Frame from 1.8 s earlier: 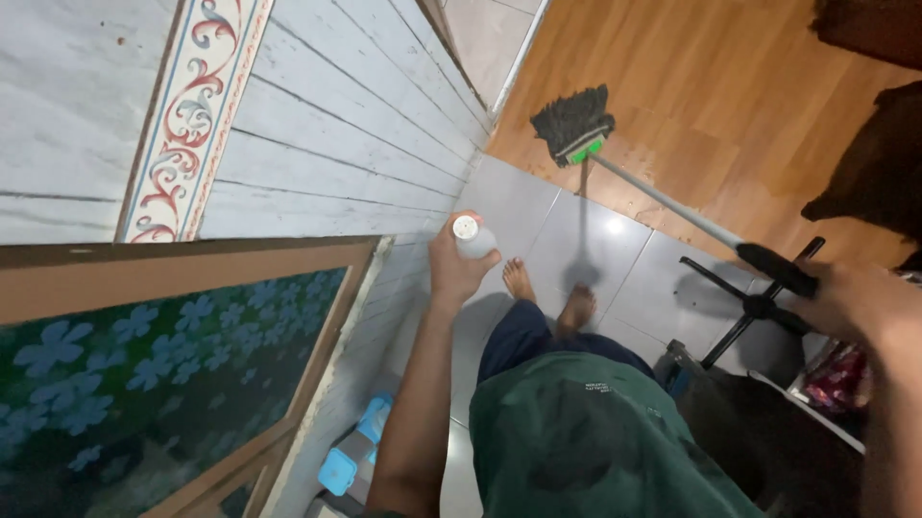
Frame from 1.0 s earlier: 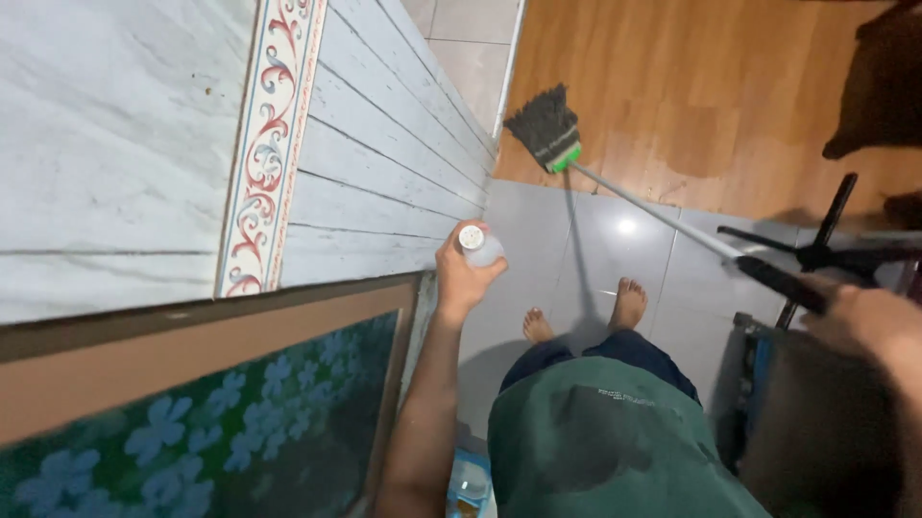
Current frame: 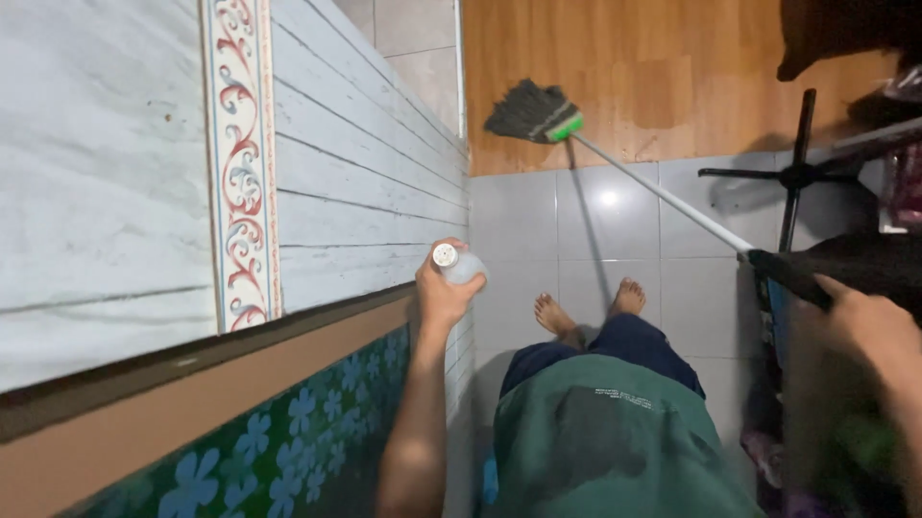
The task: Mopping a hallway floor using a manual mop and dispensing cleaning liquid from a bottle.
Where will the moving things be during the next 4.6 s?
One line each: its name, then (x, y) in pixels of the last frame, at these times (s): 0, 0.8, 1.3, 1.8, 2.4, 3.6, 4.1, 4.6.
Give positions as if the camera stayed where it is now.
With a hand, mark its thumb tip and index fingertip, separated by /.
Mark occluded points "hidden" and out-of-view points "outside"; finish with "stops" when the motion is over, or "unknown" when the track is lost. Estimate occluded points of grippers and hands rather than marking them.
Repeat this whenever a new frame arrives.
string mop with silver pole and green clamp: (657, 190) (682, 112) (723, 251) (711, 136) (735, 216) (757, 215) (764, 194) (766, 165)
translucent cleaning liquid bottle with white cap: (460, 266) (503, 224) (528, 169) (549, 163) (545, 166) (538, 191) (536, 193) (575, 193)
left hand: (479, 277)/(464, 253) (525, 235)/(514, 205) (542, 186)/(541, 153) (560, 188)/(565, 145) (559, 189)/(564, 148) (551, 213)/(557, 181) (551, 213)/(555, 182) (590, 215)/(592, 177)
right hand: (799, 306)/(818, 276) (778, 236)/(794, 220) (787, 405)/(816, 399) (700, 272)/(719, 270) (721, 345)/(735, 331) (724, 344)/(732, 347) (718, 332)/(741, 313) (760, 313)/(781, 297)

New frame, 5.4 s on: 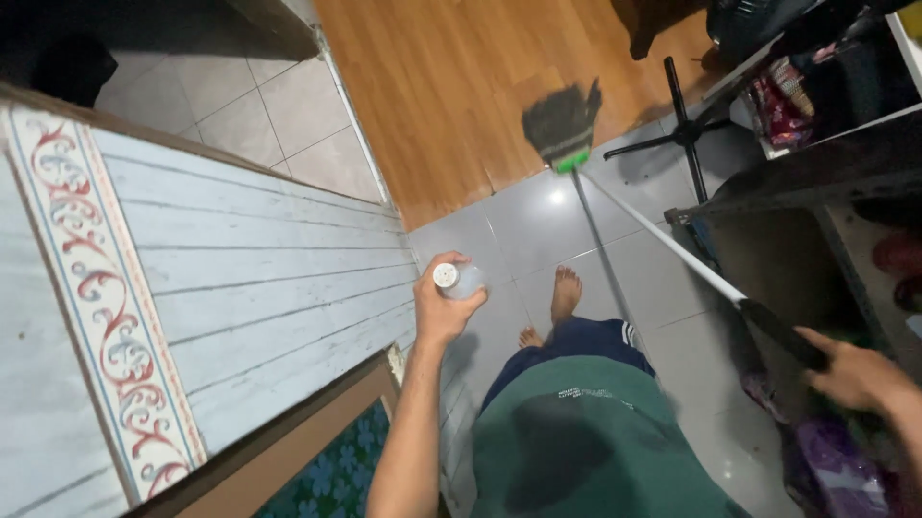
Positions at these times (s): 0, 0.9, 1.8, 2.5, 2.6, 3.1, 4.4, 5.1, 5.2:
string mop with silver pole and green clamp: (655, 232) (591, 253) (596, 261) (517, 244) (498, 246) (582, 277) (534, 300) (628, 283) (623, 287)
translucent cleaning liquid bottle with white cap: (458, 281) (433, 417) (557, 441) (504, 448) (498, 452) (490, 489) (462, 505) (455, 498) (453, 495)
left hand: (483, 290)/(467, 264) (454, 431)/(437, 403) (587, 464)/(553, 422) (540, 452)/(489, 430) (533, 457)/(480, 438) (517, 493)/(477, 470) (490, 509)/(455, 490) (480, 506)/(452, 483) (479, 504)/(448, 478)
right hand: (805, 372)/(794, 325) (735, 336)/(716, 305) (752, 342)/(743, 308) (640, 294)/(629, 270) (617, 299)/(606, 277) (741, 303)/(727, 269) (690, 341)/(690, 333) (803, 317)/(831, 286) (798, 338)/(828, 315)

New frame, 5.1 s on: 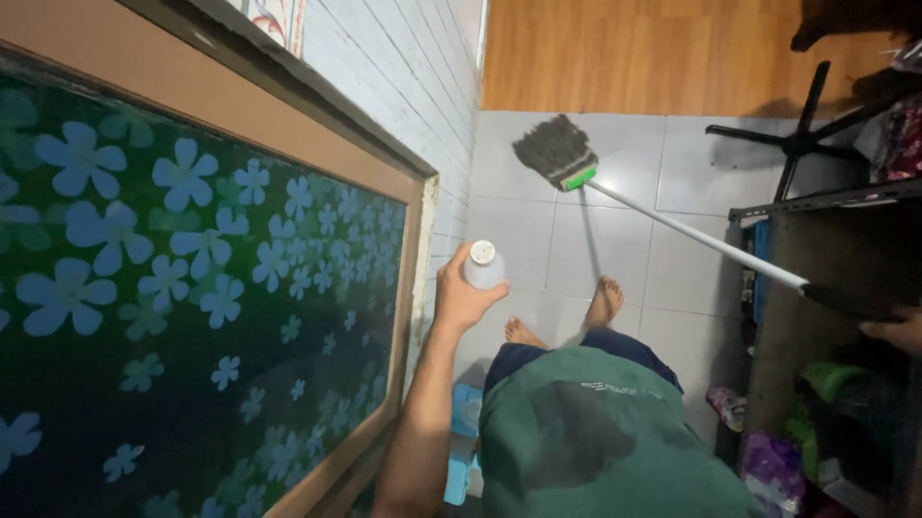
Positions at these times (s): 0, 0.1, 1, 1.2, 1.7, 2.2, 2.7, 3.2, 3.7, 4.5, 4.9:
string mop with silver pole and green clamp: (686, 230) (679, 232) (686, 272) (689, 286) (733, 216) (723, 308) (724, 274) (711, 268) (711, 205) (731, 236) (699, 326)
translucent cleaning liquid bottle with white cap: (484, 269) (481, 268) (522, 277) (527, 283) (551, 288) (592, 264) (551, 264) (556, 257) (549, 269) (579, 325) (565, 370)
left hand: (506, 285)/(488, 255) (504, 285)/(484, 254) (539, 297)/(528, 269) (544, 305)/(535, 274) (566, 314)/(557, 270) (598, 297)/(603, 252) (556, 295)/(561, 255) (567, 285)/(562, 252) (552, 297)/(556, 259) (582, 347)/(571, 316) (585, 384)/(553, 356)
right hand: (844, 316)/(886, 302) (828, 333)/(865, 328) (765, 411)/(798, 423) (744, 433)/(774, 444) (783, 345)/(803, 340) (686, 435)/(682, 448) (671, 401)/(693, 384) (721, 398)/(736, 371) (712, 326)/(725, 299) (788, 365)/(782, 319) (750, 459)/(764, 419)

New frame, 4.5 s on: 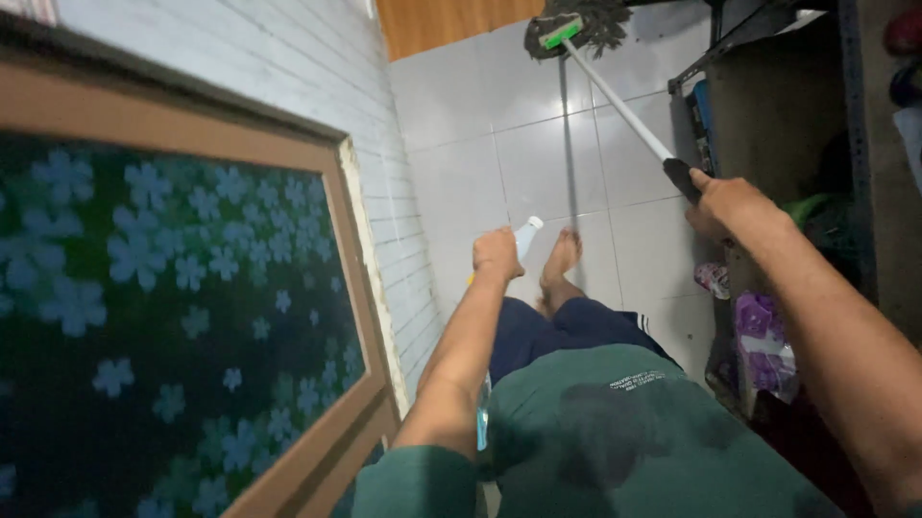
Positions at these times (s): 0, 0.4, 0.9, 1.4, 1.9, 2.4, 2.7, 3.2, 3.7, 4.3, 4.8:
string mop with silver pole and green clamp: (615, 101) (615, 207) (652, 296) (711, 396) (624, 310) (681, 437) (660, 366) (667, 252) (714, 399) (694, 246) (719, 420)
translucent cleaning liquid bottle with white cap: (514, 248) (511, 295) (547, 332) (560, 467) outside outside outside (525, 507) (540, 499) outside (534, 515)
left hand: (523, 268)/(505, 241) (532, 302)/(498, 285) (567, 347)/(530, 320) (585, 476)/(554, 454) outside/(532, 514) outside outside/(518, 517) outside/(527, 489) (558, 515)/(545, 490) outside/(543, 509) outside/(540, 505)
right hand: (702, 215)/(692, 171) (695, 323)/(703, 279) (738, 400)/(742, 354) (840, 512)/(831, 459) (707, 390)/(713, 362) outside (717, 465)/(728, 439) (741, 348)/(744, 329) outside (745, 341)/(749, 317) outside

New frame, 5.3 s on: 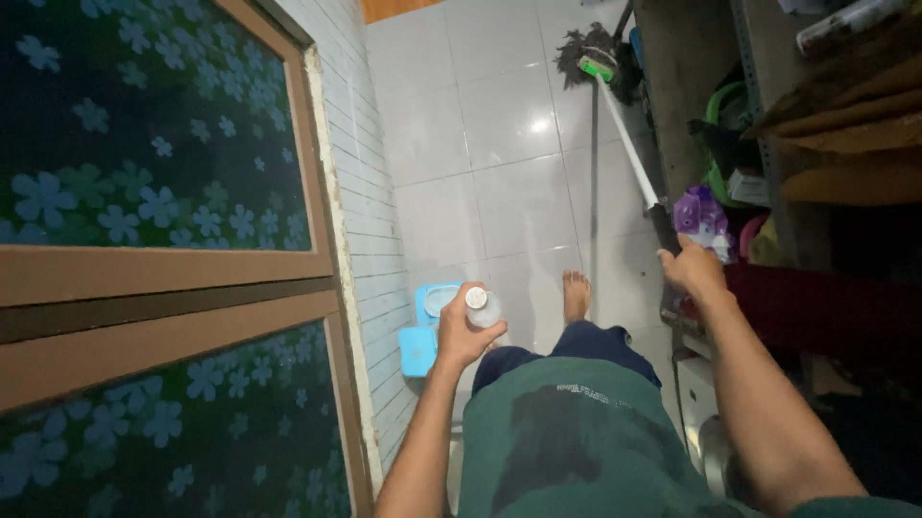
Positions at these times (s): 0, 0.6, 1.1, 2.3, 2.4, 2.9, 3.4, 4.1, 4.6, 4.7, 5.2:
string mop with silver pole and green clamp: (625, 138) (637, 236) (522, 64) (487, 149) (480, 146) (537, 204) (441, 101) (508, 217) (416, 138) (419, 145) (484, 208)
translucent cleaning liquid bottle with white cap: (483, 308) (455, 296) (482, 330) (435, 302) (436, 305) (425, 311) (410, 327) (403, 319) (388, 340) (384, 348) (383, 350)
left hand: (501, 325)/(488, 299) (477, 303)/(461, 285) (501, 333)/(478, 310) (460, 313)/(435, 288) (462, 315)/(436, 290) (448, 318)/(427, 302) (436, 330)/(409, 315) (429, 325)/(404, 309) (418, 342)/(385, 326) (416, 349)/(382, 333) (413, 349)/(381, 334)
right hand: (662, 255)/(682, 237) (788, 346)/(797, 310) (588, 128)/(591, 113) (598, 220)/(590, 197) (584, 219)/(580, 193) (656, 293)/(651, 253) (527, 169)/(515, 148) (624, 277)/(604, 240) (495, 191)/(486, 171) (502, 199)/(495, 177) (586, 270)/(579, 247)

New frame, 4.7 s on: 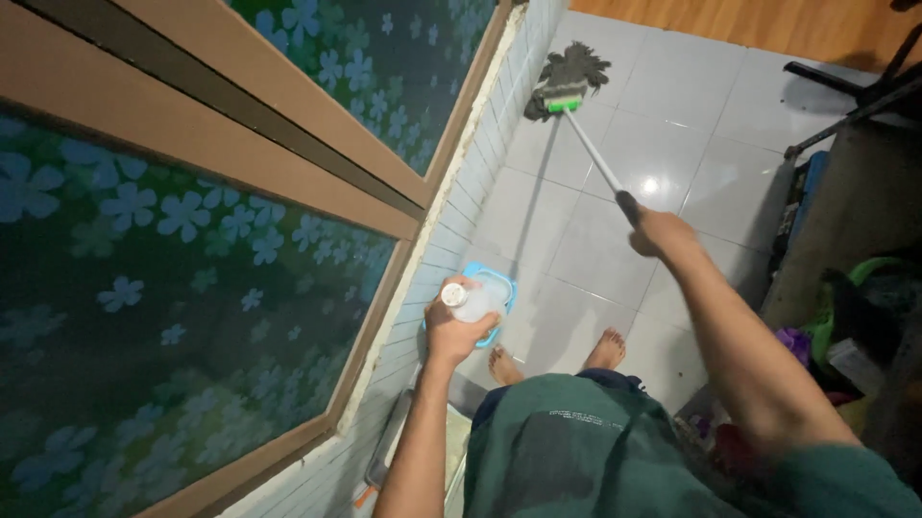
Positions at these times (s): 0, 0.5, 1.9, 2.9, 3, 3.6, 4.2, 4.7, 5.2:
string mop with silver pole and green clamp: (592, 150) (617, 237) (553, 243) (571, 330) (552, 309) (622, 378) (550, 348) (637, 449) (632, 347)
translucent cleaning liquid bottle with white cap: (468, 302) (467, 304) (437, 362) (457, 488) (456, 490) (410, 493) (416, 472) (430, 453) (445, 485)
left hand: (494, 319)/(474, 289) (493, 318)/(472, 290) (458, 380)/(442, 345) (484, 504)/(465, 475) (482, 506)/(462, 477) (437, 507)/(417, 475) (441, 493)/(423, 458) (454, 472)/(437, 441) (468, 506)/(460, 476)
right hand: (636, 239)/(638, 216) (681, 345)/(681, 321) (578, 347)/(588, 316) (647, 428)/(637, 391) (624, 413)/(611, 371) (776, 478)/(776, 451) (655, 439)/(666, 441) outside (669, 478)/(690, 485)

